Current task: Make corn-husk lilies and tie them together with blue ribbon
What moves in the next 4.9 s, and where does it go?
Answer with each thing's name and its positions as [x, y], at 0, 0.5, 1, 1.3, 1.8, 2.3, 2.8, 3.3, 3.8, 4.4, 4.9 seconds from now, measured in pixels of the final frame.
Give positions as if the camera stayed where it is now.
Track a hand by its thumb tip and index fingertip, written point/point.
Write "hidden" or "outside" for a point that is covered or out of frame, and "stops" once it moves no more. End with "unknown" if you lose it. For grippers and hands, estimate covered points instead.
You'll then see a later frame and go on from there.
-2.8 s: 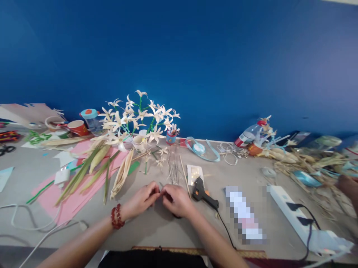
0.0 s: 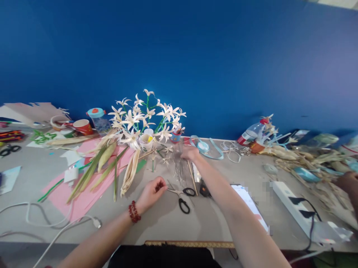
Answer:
small corn-husk lily with green stem: [153, 162] [153, 162] [153, 162] [153, 162] [153, 162] [153, 162] [153, 162] [153, 162] [153, 162] [154, 162] [162, 166]
thin metal wire: hidden hidden hidden hidden [184, 158] [172, 189] [153, 171] [157, 173] [153, 171] [148, 171] [154, 174]
left hand: [168, 187]/[164, 189] [168, 187]/[164, 189] [167, 186]/[164, 189] [167, 187]/[164, 189] [166, 184]/[163, 187] [164, 179]/[167, 183] [151, 167]/[151, 170] [157, 172]/[159, 172] [153, 171]/[154, 171] [149, 169]/[148, 170] [154, 173]/[154, 175]

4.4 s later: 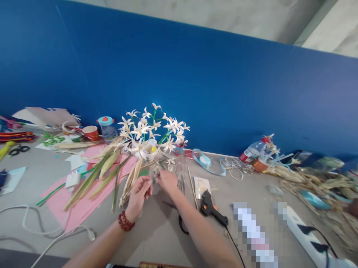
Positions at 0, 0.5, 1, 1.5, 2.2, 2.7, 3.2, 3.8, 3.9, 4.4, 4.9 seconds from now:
small corn-husk lily with green stem: [156, 173] [164, 178] [183, 184] [190, 189] [191, 188] [193, 188] [191, 188] stops
thin metal wire: [150, 182] [156, 185] [171, 194] [180, 200] [183, 198] [181, 197] [181, 195] [182, 198] stops
left hand: [151, 180]/[150, 181] [156, 184]/[156, 186] [170, 198]/[173, 194] [177, 206]/[181, 200] [183, 201]/[184, 202] [179, 200]/[181, 201] [179, 201]/[179, 203] [183, 199]/[182, 204] [182, 199]/[181, 204] stops
right hand: [156, 177]/[158, 177] [162, 175]/[164, 179] [182, 184]/[184, 189] [190, 188]/[192, 192] [190, 189]/[191, 192] [188, 191]/[188, 200] [183, 192]/[186, 198] stops

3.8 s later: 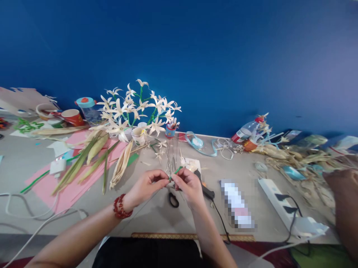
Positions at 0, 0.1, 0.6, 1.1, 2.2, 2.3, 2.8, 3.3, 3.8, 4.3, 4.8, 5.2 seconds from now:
small corn-husk lily with green stem: [178, 170] [179, 170] [178, 170] [177, 169] [176, 167] [176, 167] [171, 164] stops
thin metal wire: [169, 179] [170, 179] [169, 179] [168, 179] [167, 177] [167, 177] [163, 174] stops
black hot glue gun: [204, 188] [204, 188] [204, 188] [204, 188] [204, 188] [204, 188] [204, 188] [199, 183] [202, 183] [203, 177] [202, 171] [197, 168]
small white printed card: [193, 165] [193, 165] [193, 165] [193, 165] [193, 165] [193, 165] [193, 165] [193, 165] [193, 165] [196, 162] [196, 157] [191, 157]
left hand: [170, 180]/[169, 184] [169, 180]/[168, 184] [168, 180]/[166, 184] [168, 179]/[167, 183] [167, 177]/[167, 181] [168, 177]/[167, 180] [164, 173]/[164, 177] stops
right hand: [173, 174]/[176, 179] [173, 174]/[176, 179] [172, 175]/[175, 180] [172, 174]/[175, 179] [171, 173]/[173, 177] [171, 173]/[173, 176] [206, 186]/[205, 175] [204, 191]/[199, 182] [204, 191]/[202, 184] [206, 185]/[203, 181] [204, 178]/[202, 173] [200, 174]/[199, 170]

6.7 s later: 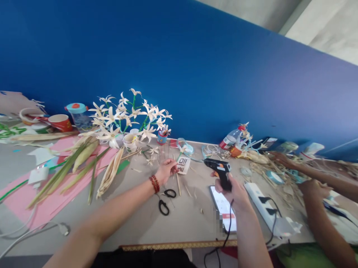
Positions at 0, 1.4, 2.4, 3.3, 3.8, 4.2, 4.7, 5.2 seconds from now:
small corn-husk lily with green stem: [181, 154] [167, 167] stops
thin metal wire: [176, 163] [158, 176] stops
black hot glue gun: [219, 169] [176, 192] [176, 194] [176, 193] [176, 193] [177, 192] stops
small white printed card: [183, 165] [176, 161] stops
left hand: [180, 162]/[176, 165] [157, 178]/[158, 181] stops
right hand: [228, 174]/[214, 175] [172, 197]/[174, 197] [172, 198]/[175, 200] [173, 198]/[177, 203] [173, 197]/[178, 203] [173, 196]/[178, 202] [174, 195]/[176, 200] [174, 195]/[176, 199]

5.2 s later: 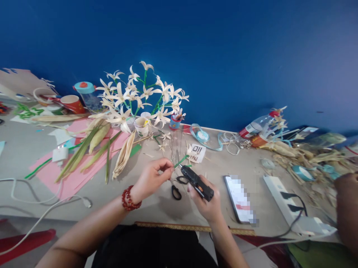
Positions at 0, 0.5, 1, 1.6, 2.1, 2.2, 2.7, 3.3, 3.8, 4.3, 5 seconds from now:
black hot glue gun: [196, 183] [196, 184] [197, 184] [194, 174] [200, 167] stops
left hand: [174, 168]/[173, 173] [174, 169]/[173, 173] [173, 169]/[173, 173] [172, 169]/[171, 174] [170, 167]/[168, 173] [170, 167]/[168, 173] [174, 173]/[172, 178] [174, 173]/[172, 177] [174, 173]/[172, 176] [173, 173]/[172, 177] [170, 174]/[168, 178]
right hand: [190, 185]/[192, 190] [190, 186]/[194, 192] [190, 186]/[194, 192] [191, 179]/[195, 176] [203, 174]/[204, 167] [203, 174]/[204, 167] [186, 169]/[182, 170] [182, 167]/[181, 171] [182, 167]/[181, 171] [181, 168]/[180, 171] [179, 168]/[178, 173]

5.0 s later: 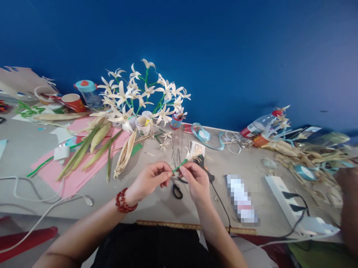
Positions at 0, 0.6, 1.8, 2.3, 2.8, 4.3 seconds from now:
small corn-husk lily with green stem: [184, 162] [176, 157] stops
thin metal wire: [172, 172] [167, 167] stops
left hand: [172, 173]/[170, 177] [168, 166]/[167, 171] stops
right hand: [181, 167]/[180, 172] [175, 162]/[174, 165] [175, 163]/[174, 166] stops

